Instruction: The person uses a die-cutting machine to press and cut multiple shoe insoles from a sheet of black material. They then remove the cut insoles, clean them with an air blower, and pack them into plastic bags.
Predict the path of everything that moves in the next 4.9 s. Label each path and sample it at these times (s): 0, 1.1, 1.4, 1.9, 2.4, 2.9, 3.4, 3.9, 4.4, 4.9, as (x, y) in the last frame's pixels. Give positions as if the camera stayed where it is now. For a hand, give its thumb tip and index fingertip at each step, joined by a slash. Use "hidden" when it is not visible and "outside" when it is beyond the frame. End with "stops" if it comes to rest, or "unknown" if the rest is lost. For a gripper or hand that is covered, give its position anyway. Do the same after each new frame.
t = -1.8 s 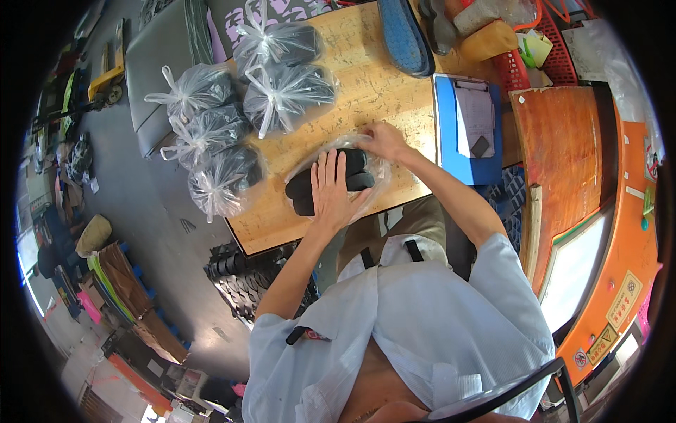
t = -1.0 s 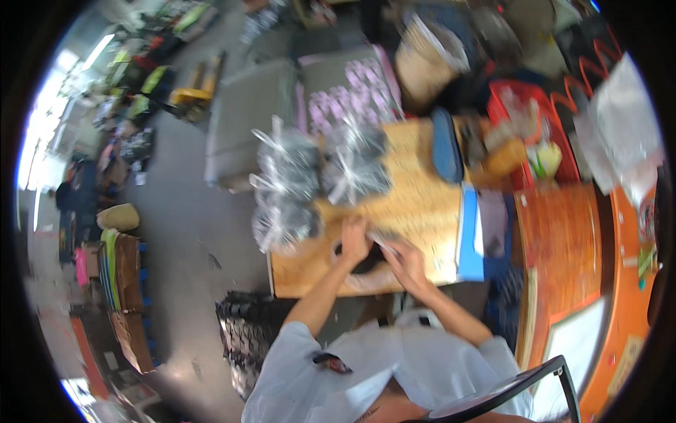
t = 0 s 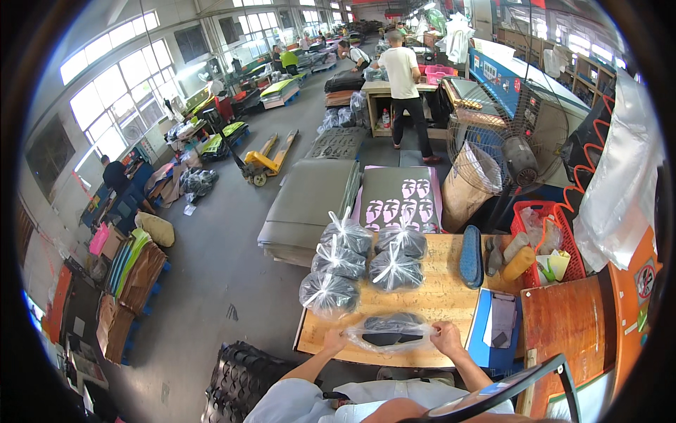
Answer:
left hand: (348, 336)/(345, 335) (345, 323)/(348, 328) (378, 322)/(380, 325) (378, 321)/(379, 327) (373, 301)/(377, 309) (385, 321)/(393, 306) (382, 338)/(381, 338) (373, 354)/(370, 361) (373, 360)/(371, 366) (376, 357)/(379, 355)
right hand: (431, 335)/(432, 328) (420, 321)/(413, 330) (427, 309)/(418, 318) (421, 310)/(412, 319) (418, 302)/(408, 312) (399, 320)/(388, 318) (401, 320)/(401, 318) (412, 296)/(413, 297) (416, 302)/(417, 304) (422, 305)/(424, 308)

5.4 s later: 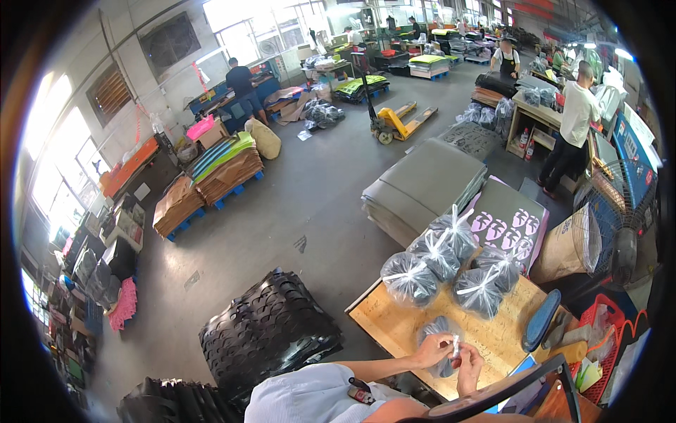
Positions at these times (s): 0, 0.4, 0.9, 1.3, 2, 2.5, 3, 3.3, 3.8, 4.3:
left hand: (452, 346)/(458, 341) (437, 348)/(439, 351) (417, 348)/(417, 355) (438, 347)/(447, 345) (439, 340)/(441, 341) (417, 346)/(417, 352) (441, 345)/(450, 343) (448, 340)/(456, 334) (432, 354)/(429, 354) (422, 355)/(420, 355)
right hand: (460, 349)/(458, 348) (471, 337)/(469, 342) (477, 331)/(478, 332) (472, 348)/(470, 347) (454, 343)/(453, 343) (474, 329)/(475, 329) (468, 344)/(465, 345) (456, 348)/(456, 344) (465, 327)/(470, 331) (468, 325)/(472, 325)

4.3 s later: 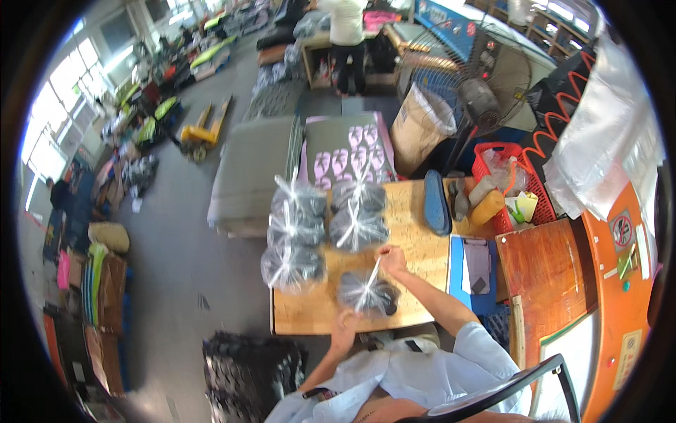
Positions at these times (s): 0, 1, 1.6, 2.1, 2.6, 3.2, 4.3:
clear plastic bag of black insoles: (368, 294) (363, 293) (360, 267) (395, 254) (395, 254) (395, 254) hidden
left hand: (359, 316)/(358, 316) (378, 288)/(379, 291) (343, 250)/(345, 249) (328, 249)/(322, 242) (415, 296)/(409, 297) (464, 245)/(463, 242) (514, 186)/(513, 177)
right hand: (375, 258)/(378, 255) (392, 303)/(401, 279) (364, 282)/(373, 274) (419, 295)/(425, 284) (501, 332)/(514, 324) (498, 325)/(508, 319) (508, 322)/(513, 324)

